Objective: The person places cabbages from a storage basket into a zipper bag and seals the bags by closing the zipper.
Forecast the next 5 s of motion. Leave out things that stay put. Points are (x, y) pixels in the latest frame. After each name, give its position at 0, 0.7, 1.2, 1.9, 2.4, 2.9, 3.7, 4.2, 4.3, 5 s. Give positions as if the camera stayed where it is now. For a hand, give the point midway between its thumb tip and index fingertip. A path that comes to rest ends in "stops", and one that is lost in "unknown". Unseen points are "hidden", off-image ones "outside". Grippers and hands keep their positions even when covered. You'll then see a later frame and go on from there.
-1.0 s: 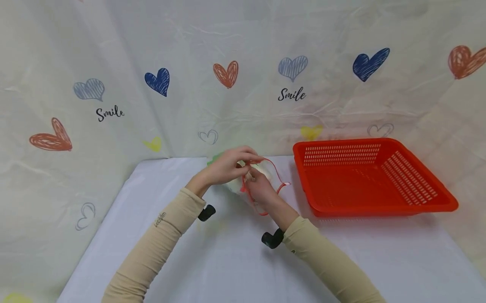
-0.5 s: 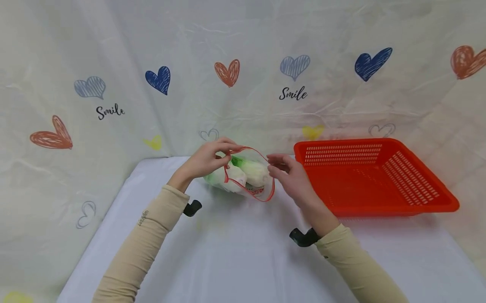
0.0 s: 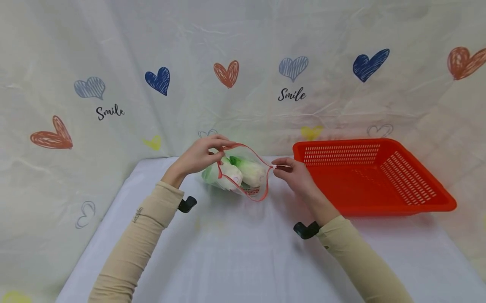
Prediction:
clear Toy Story zipper bag with cabbages: (238, 173) (242, 161) (251, 160) (259, 164) (258, 155) (248, 143) (246, 182) (246, 181) (246, 181) (244, 174)
left hand: (236, 150) (223, 128) (224, 143) (215, 128) (210, 119) (208, 137) (211, 195) (236, 191) (245, 192) (272, 180)
right hand: (280, 167) (286, 143) (291, 138) (310, 125) (313, 119) unknown

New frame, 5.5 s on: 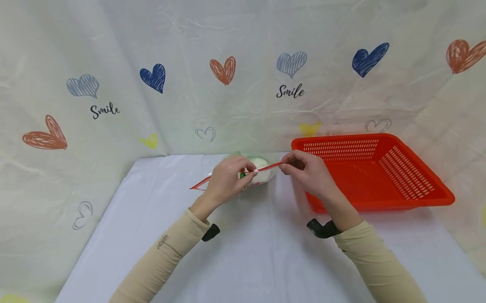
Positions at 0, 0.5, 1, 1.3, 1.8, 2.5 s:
clear Toy Story zipper bag with cabbages: (248, 172) (254, 173) (257, 170) (259, 169) (262, 180) (248, 171)
left hand: (261, 173) (243, 168) (226, 166) (217, 163) (210, 141) (212, 179)
right hand: (286, 166) (304, 153) (317, 149) (321, 147) (326, 130) (303, 175)

